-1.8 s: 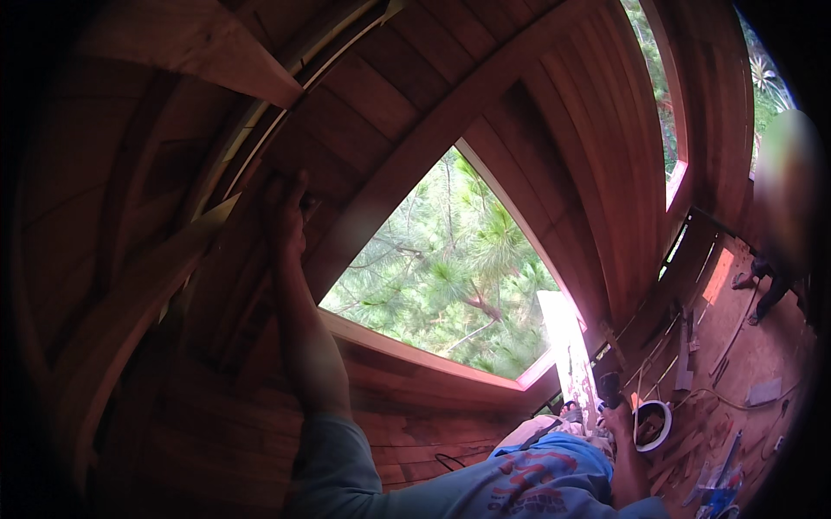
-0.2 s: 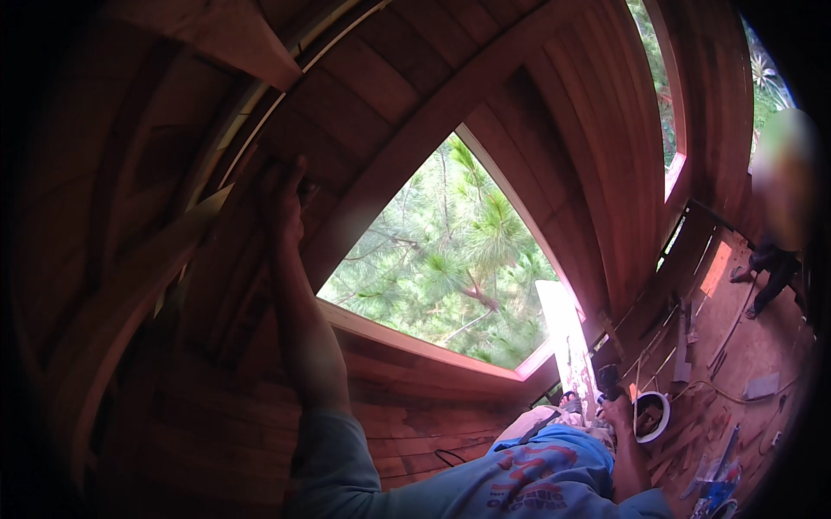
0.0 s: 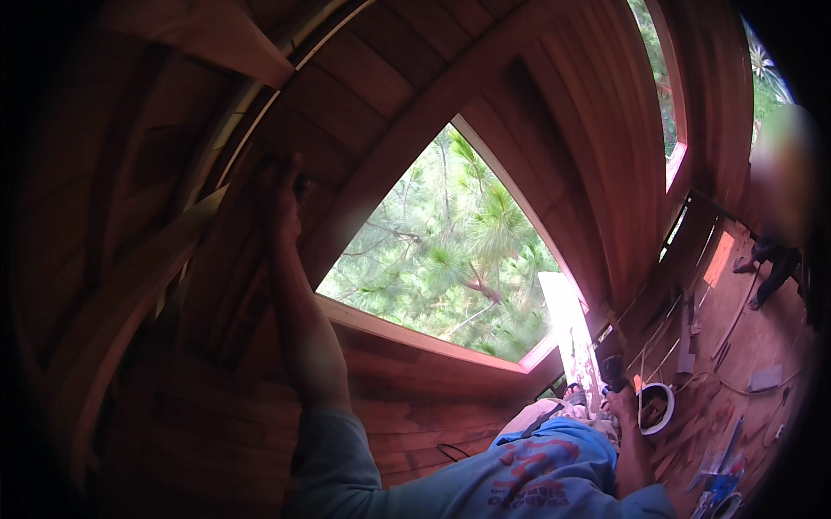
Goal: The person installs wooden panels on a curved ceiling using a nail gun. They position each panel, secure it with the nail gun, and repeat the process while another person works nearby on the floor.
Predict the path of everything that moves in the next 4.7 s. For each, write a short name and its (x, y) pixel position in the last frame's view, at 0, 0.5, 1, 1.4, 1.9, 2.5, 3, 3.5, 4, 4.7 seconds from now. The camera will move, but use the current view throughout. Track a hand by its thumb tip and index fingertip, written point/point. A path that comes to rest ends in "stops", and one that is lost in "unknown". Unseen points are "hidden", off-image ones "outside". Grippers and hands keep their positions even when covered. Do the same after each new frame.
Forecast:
pneumatic nail gun: (613, 374) (610, 377) (611, 376) (611, 376) (608, 367) (548, 254) (414, 174) (392, 165) (390, 171) (386, 174)
left hand: (299, 151)/(293, 158) (292, 160)/(282, 157) (292, 161)/(280, 156) (291, 161)/(281, 158) (293, 160)/(287, 161) (301, 172)/(292, 155) (310, 156)/(309, 145) (318, 144)/(316, 150) (311, 142)/(312, 157) (319, 144)/(317, 148)
right hand: (612, 392)/(615, 381) (606, 397)/(613, 386) (609, 394)/(614, 384) (609, 395)/(615, 384) (605, 386)/(609, 375) (529, 287)/(542, 273) (403, 226)/(428, 191) (386, 208)/(407, 194) (382, 210)/(397, 191) (376, 216)/(394, 202)

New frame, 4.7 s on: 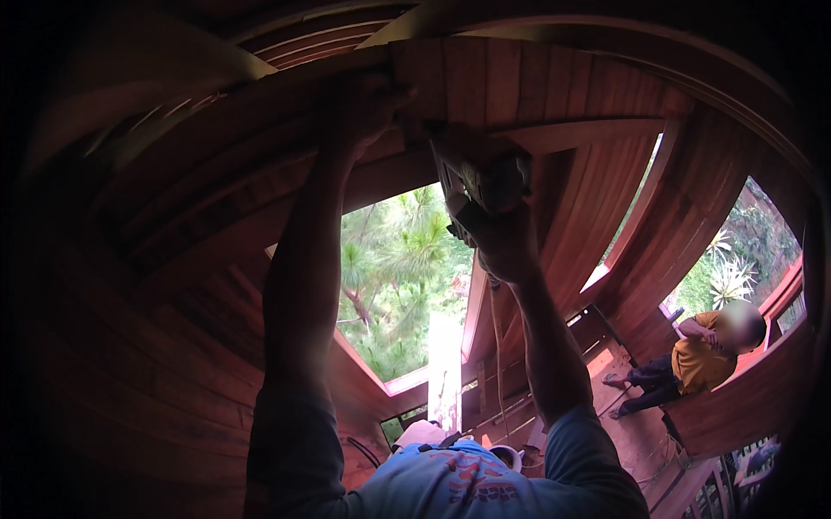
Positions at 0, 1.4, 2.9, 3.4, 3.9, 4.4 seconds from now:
pneumatic nail gun: (480, 171) (505, 85) (489, 86) (505, 315) (518, 421) (502, 415)
left hand: (413, 96)/(401, 97) (412, 95)/(403, 98) (400, 96)/(399, 94) (387, 100)/(389, 87) (468, 305)/(474, 304) (512, 392)/(507, 407)
right hand: (453, 199)/(459, 195) (479, 112)/(489, 129) (460, 119)/(470, 149) (489, 338)/(495, 338) (506, 442)/(516, 426) (486, 429)/(518, 417)

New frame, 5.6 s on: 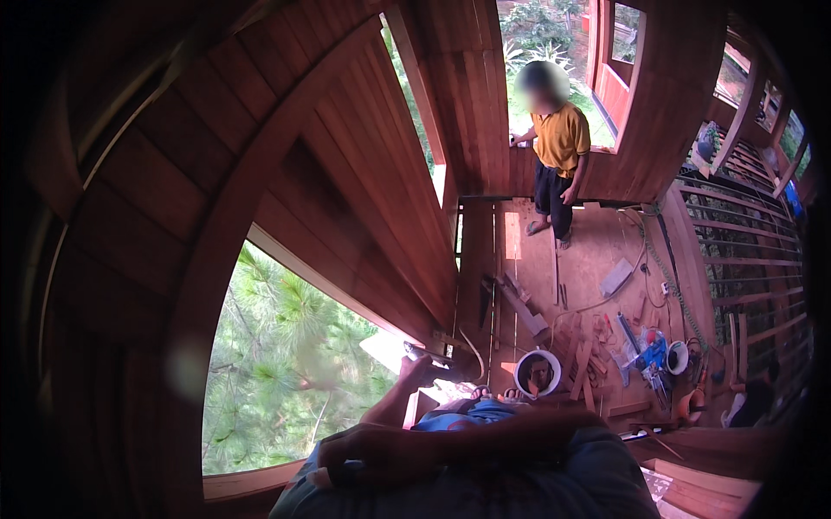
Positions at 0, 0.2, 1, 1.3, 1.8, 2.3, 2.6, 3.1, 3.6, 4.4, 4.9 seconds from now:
pneumatic nail gun: (428, 362) (417, 366) (395, 377) (393, 380) (395, 379) (404, 377) (422, 369) (475, 368) (534, 395) (507, 485) (515, 485)
left hand: (431, 358)/(424, 361) (412, 358)/(408, 362) (389, 368)/(387, 371) (387, 370)/(385, 373) (391, 370)/(389, 374) (407, 362)/(408, 365) (420, 354)/(418, 357) (476, 360)/(474, 356) (551, 394)/(545, 388) (530, 437)/(538, 436) (534, 439)/(537, 438)
right hand: (330, 483)/(331, 479) (316, 487)/(321, 483) (310, 476)/(323, 473) (316, 485)/(324, 478) (334, 493)/(348, 484) (342, 464)/(348, 460) (369, 437)/(375, 428) (465, 402)/(489, 369) (516, 406)/(538, 404) (504, 479)/(501, 479) (514, 478)/(511, 478)

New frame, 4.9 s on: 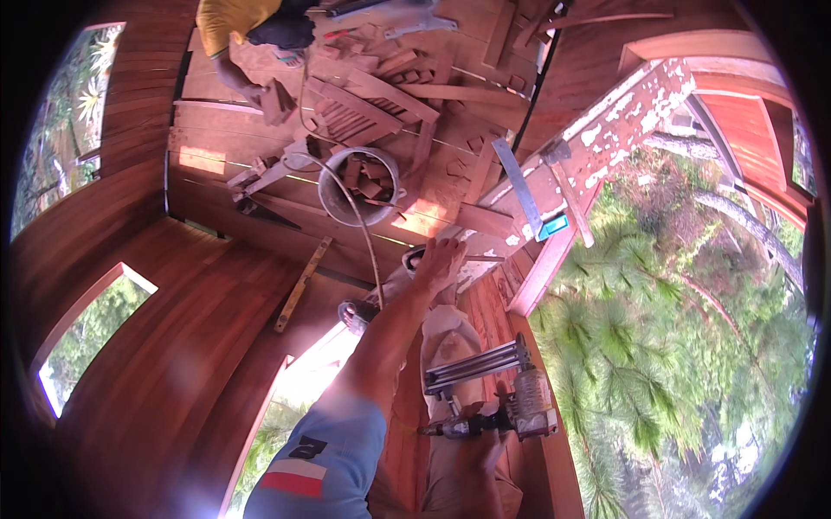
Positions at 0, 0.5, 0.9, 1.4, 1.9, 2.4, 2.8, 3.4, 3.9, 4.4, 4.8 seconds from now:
pneumatic nail gun: (509, 396) (459, 390) (328, 426) (200, 398) (190, 430) (194, 443) (191, 423) (198, 438) (197, 495) (205, 463) (203, 465)
short reddish wooden panel: (464, 257) (254, 365) outside hidden hidden hidden hidden hidden hidden hidden hidden
left hand: (458, 261)/(459, 253) (257, 345)/(254, 328) (125, 510)/(117, 494) unknown
right hand: (493, 398)/(493, 391) (443, 420)/(443, 404) (340, 457)/(344, 431) (205, 407)/(205, 393) (204, 443)/(197, 428) (211, 463)/(200, 434) (208, 443)/(214, 420) (216, 454)/(217, 438) (213, 509)/(215, 495) (225, 482)/(219, 460) (224, 486)/(217, 463)

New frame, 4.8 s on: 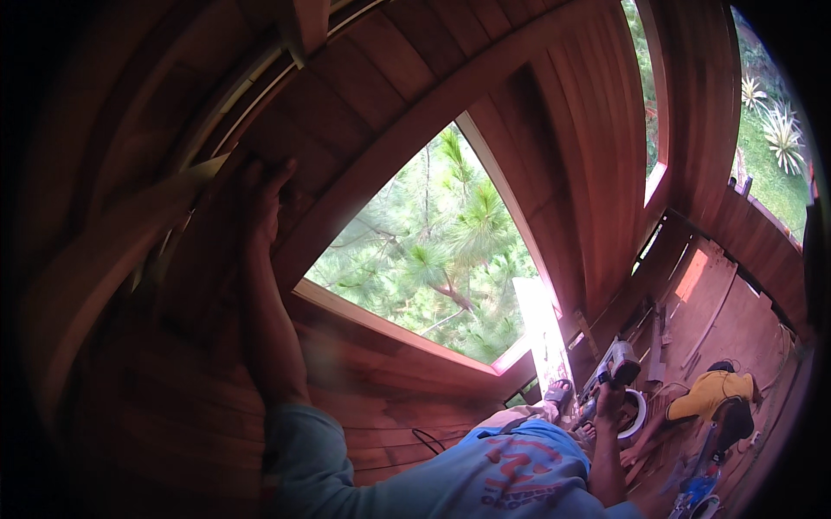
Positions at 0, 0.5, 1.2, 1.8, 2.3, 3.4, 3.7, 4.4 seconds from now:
pneumatic nail gun: (615, 368) (614, 366) (615, 370) (613, 365) (613, 361) (540, 298) (505, 251) (442, 228)
left hand: (290, 164)/(283, 158) (290, 167)/(280, 164) (291, 170)/(279, 162) (288, 170)/(277, 166) (289, 170)/(276, 181) (291, 162)/(287, 165) (292, 161)/(286, 154) (295, 159)/(292, 149)
right hand: (603, 376)/(606, 364) (601, 374)/(601, 369) (600, 381)/(604, 366) (602, 373)/(602, 365) (599, 376)/(604, 359) (518, 329)/(528, 309) (484, 307)/(496, 294) (428, 281)/(438, 259)

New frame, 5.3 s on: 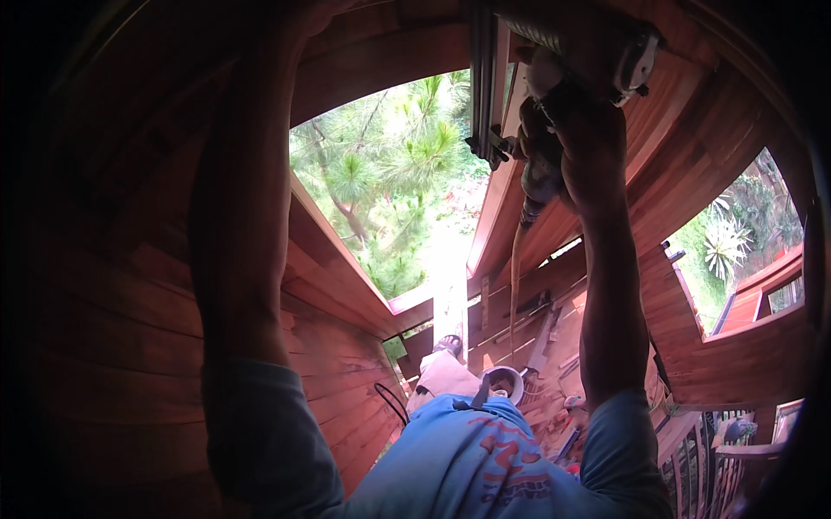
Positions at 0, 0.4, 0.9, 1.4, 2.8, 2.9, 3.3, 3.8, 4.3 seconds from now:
pneumatic nail gun: (565, 58) (599, 121) (589, 152) (580, 159) (575, 140) (572, 136) (568, 144) stops
right hand: (539, 82)/(533, 97) (575, 151)/(567, 138) (565, 186)/(560, 158) (554, 196)/(551, 170) (550, 176)/(547, 154) (547, 177)/(543, 155) (542, 186)/(541, 162) stops

